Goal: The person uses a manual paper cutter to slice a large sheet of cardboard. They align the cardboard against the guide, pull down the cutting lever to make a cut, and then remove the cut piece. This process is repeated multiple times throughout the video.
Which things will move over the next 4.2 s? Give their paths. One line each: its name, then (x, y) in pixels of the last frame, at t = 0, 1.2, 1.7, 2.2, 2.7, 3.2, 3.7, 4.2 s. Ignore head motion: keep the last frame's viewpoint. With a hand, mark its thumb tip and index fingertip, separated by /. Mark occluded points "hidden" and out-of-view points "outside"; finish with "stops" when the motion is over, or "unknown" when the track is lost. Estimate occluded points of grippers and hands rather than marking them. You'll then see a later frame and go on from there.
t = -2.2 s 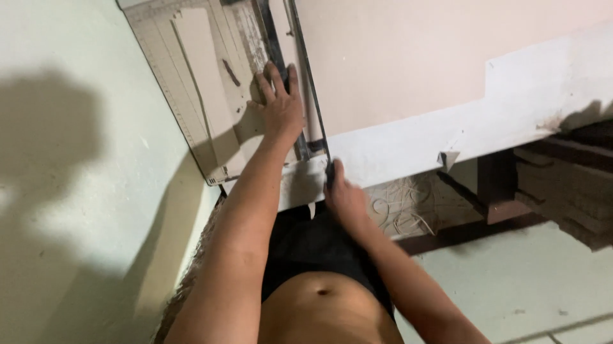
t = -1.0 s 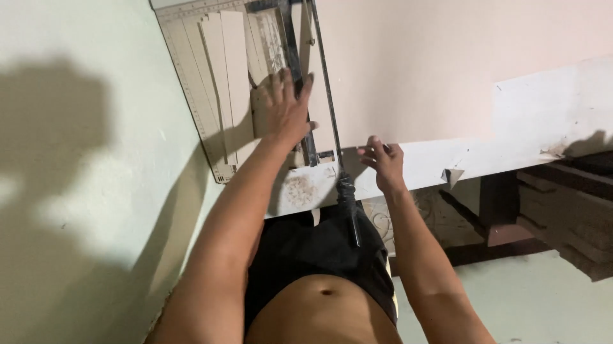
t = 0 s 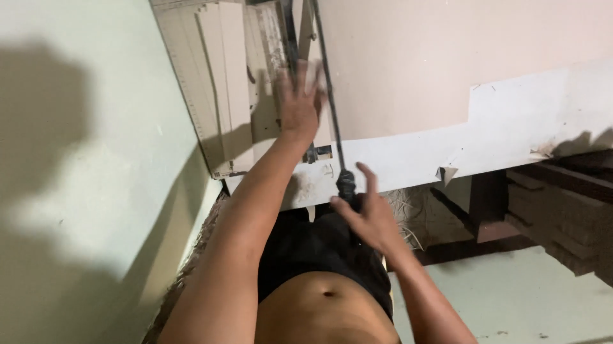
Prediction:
black paper cutter lever: (335, 124) (334, 124) (334, 124) (333, 124) (334, 124) (333, 124) (333, 124) (329, 111)
beige cardboard sheet: (400, 59) (390, 66) (383, 63) (383, 63) (383, 63) (380, 72) (371, 66) (371, 66)
narrow cardboard strip: (315, 65) (226, 75) (224, 75) (224, 75) (224, 75) hidden hidden hidden
narrow cardboard strip: hidden hidden hidden hidden (316, 67) (225, 73) stops
left hand: (294, 109)/(330, 75) (272, 88)/(238, 56) (303, 118)/(303, 66) (303, 119)/(304, 66) (321, 93)/(294, 71) (252, 120)/(270, 105) (305, 125)/(309, 66) (312, 127)/(309, 74)
right hand: (331, 199)/(354, 167) (373, 138)/(372, 142) (360, 144)/(352, 148) (329, 196)/(346, 172) (353, 190)/(361, 172) (383, 139)/(383, 145) (363, 140)/(359, 153) (329, 192)/(343, 166)

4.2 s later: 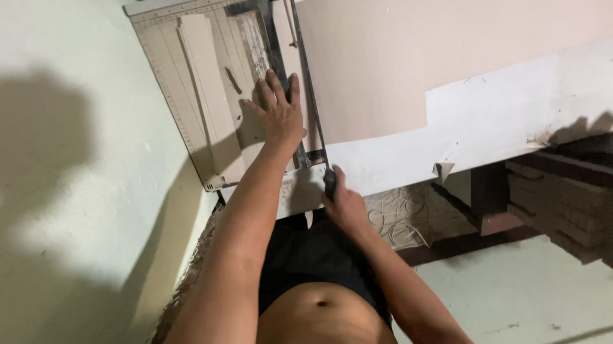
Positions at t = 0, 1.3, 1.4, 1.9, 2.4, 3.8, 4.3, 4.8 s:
black paper cutter lever: (317, 115) (324, 126) (322, 128) (324, 126) (326, 128) (326, 128) (326, 128) (323, 123)
beige cardboard sheet: (364, 65) (364, 65) (364, 65) (364, 65) (346, 74) (347, 67) (332, 71) (341, 67)
narrow cardboard strip: hidden hidden hidden (302, 73) (210, 71) hidden hidden hidden
narrow cardboard strip: hidden hidden hidden hidden hidden (246, 91) (213, 73) (213, 73)
left hand: (301, 132)/(293, 79) (299, 129)/(293, 73) (296, 127)/(293, 72) (319, 131)/(316, 110) (268, 128)/(271, 113) (268, 147)/(267, 153) (312, 125)/(297, 78) (305, 127)/(294, 71)
right hand: (322, 196)/(335, 168) (334, 183)/(350, 152) (319, 205)/(343, 168) (349, 199)/(352, 178) (364, 138)/(364, 145) (383, 123)/(403, 105) (372, 130)/(376, 111) (324, 200)/(341, 166)

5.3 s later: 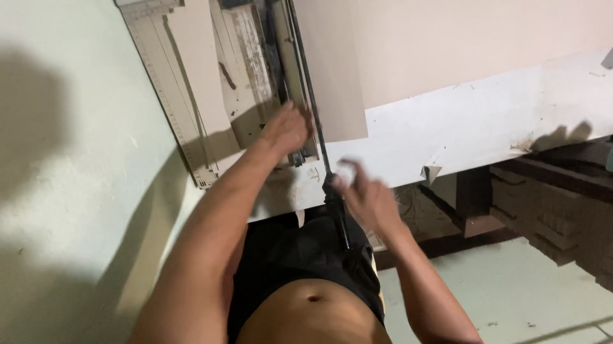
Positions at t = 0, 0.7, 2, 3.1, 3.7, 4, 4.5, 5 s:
black paper cutter lever: (319, 126) (317, 126) (317, 126) (317, 126) (319, 124) (315, 113) (318, 126) (318, 126)
beige cardboard sheet: (335, 67) (315, 68) (320, 65) (301, 71) (317, 69) (317, 69) (317, 69) (311, 56)
narrow cardboard strip: (292, 69) (206, 70) hidden hidden hidden hidden hidden hidden
narrow cardboard strip: hidden hidden (242, 86) (202, 74) (202, 74) (202, 74) (202, 74) hidden
narrow cardboard strip: hidden hidden hidden hidden hidden (291, 63) (252, 83) (202, 68)
left hand: (282, 126)/(305, 110) (297, 125)/(286, 79) (278, 154)/(283, 154) (292, 124)/(284, 78) (300, 129)/(288, 74) (298, 128)/(289, 76) (284, 154)/(286, 157) (252, 137)/(256, 131)
right hand: (335, 179)/(346, 158) (351, 133)/(349, 114) (322, 131)/(349, 115) (327, 130)/(330, 109) (313, 212)/(337, 167) (321, 199)/(333, 164) (329, 121)/(341, 114) (327, 107)/(334, 93)

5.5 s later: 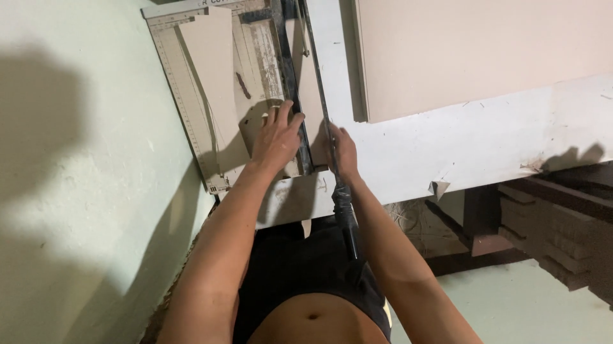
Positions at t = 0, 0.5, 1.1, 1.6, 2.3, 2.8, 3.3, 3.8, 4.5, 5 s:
black paper cutter lever: (329, 136) (329, 136) (322, 122) (335, 141) (332, 141) (329, 135) stops
beige cardboard sheet: (310, 91) (313, 81) (308, 84) (307, 81) (221, 88) hidden hidden hidden hidden hidden
beige cardboard sheet: (484, 48) (484, 48) (484, 48) (484, 48) (484, 48) (484, 48) (484, 48) (484, 48) (484, 48) (566, 39)
stack of cardboard strips: (213, 91) (213, 91) (213, 91) (213, 91) (218, 94) (224, 82) (220, 89) stops
left hand: (296, 137)/(299, 120) (313, 138)/(304, 89) (310, 140)/(303, 89) (296, 109)/(296, 99) (248, 140)/(247, 125) (236, 64)/(192, 55) (249, 153)/(208, 144) (244, 157)/(209, 142) (346, 125)/(337, 95) (400, 104)/(372, 84)
right hand: (324, 140)/(325, 128) (325, 125)/(323, 130) (329, 203)/(338, 172) (332, 230)/(354, 185) (338, 226)/(349, 185) (344, 211)/(355, 176) (363, 193)/(361, 175) (320, 170)/(321, 154) (413, 133)/(424, 116) (455, 96)/(458, 95)

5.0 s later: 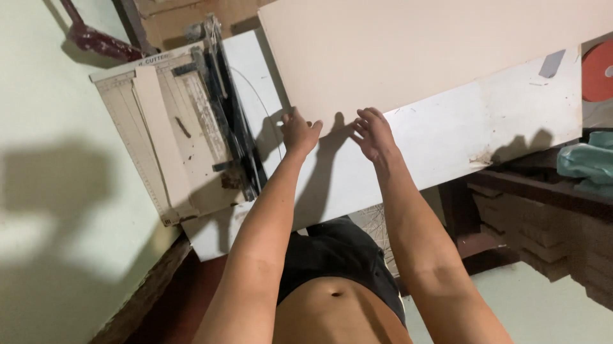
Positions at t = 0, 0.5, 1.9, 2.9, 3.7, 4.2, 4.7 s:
beige cardboard sheet: (431, 48) (432, 40) (437, 10) (369, 136) (336, 100) (320, 101) (320, 101)
left hand: (319, 122)/(293, 109) (313, 109)/(289, 101) outside (214, 202)/(212, 190) (233, 161)/(221, 129) (240, 165)/(224, 119) (238, 163)/(227, 120)
right hand: (355, 109)/(368, 107) (344, 112)/(358, 102) (361, 111)/(375, 102) (338, 199)/(343, 198) (312, 160)/(313, 162) (295, 170)/(296, 183) (263, 223)/(272, 194)

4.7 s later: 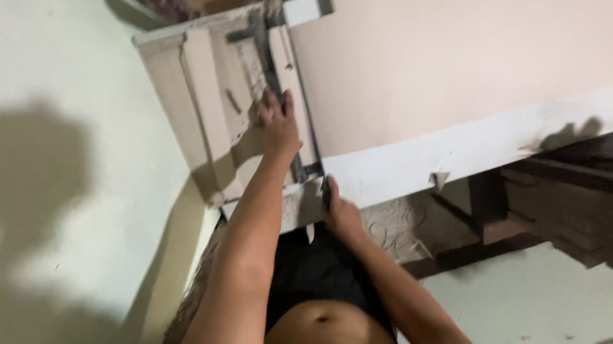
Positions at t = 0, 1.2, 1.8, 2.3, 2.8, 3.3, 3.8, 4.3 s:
black paper cutter lever: (310, 124) (320, 145) (312, 131) (321, 142) (321, 142) (321, 142) (319, 138) (321, 144)
beige cardboard sheet: (450, 65) (440, 74) (439, 71) (436, 61) (443, 65) (444, 75) stops
narrow cardboard strip: hidden hidden (291, 91) (277, 96) (210, 102) stops
left hand: (298, 143)/(289, 95) (305, 149)/(291, 100) (299, 148)/(290, 98) (295, 170)/(291, 173) (237, 167)/(237, 171) (311, 145)/(296, 102) (305, 147)/(293, 95) (309, 148)/(307, 144)
right hand: (326, 208)/(335, 178) (356, 146)/(355, 151) (327, 212)/(337, 178) (314, 155)/(311, 150) (390, 132)/(391, 145) (363, 146)/(359, 154) (323, 207)/(336, 180) (345, 210)/(346, 185)

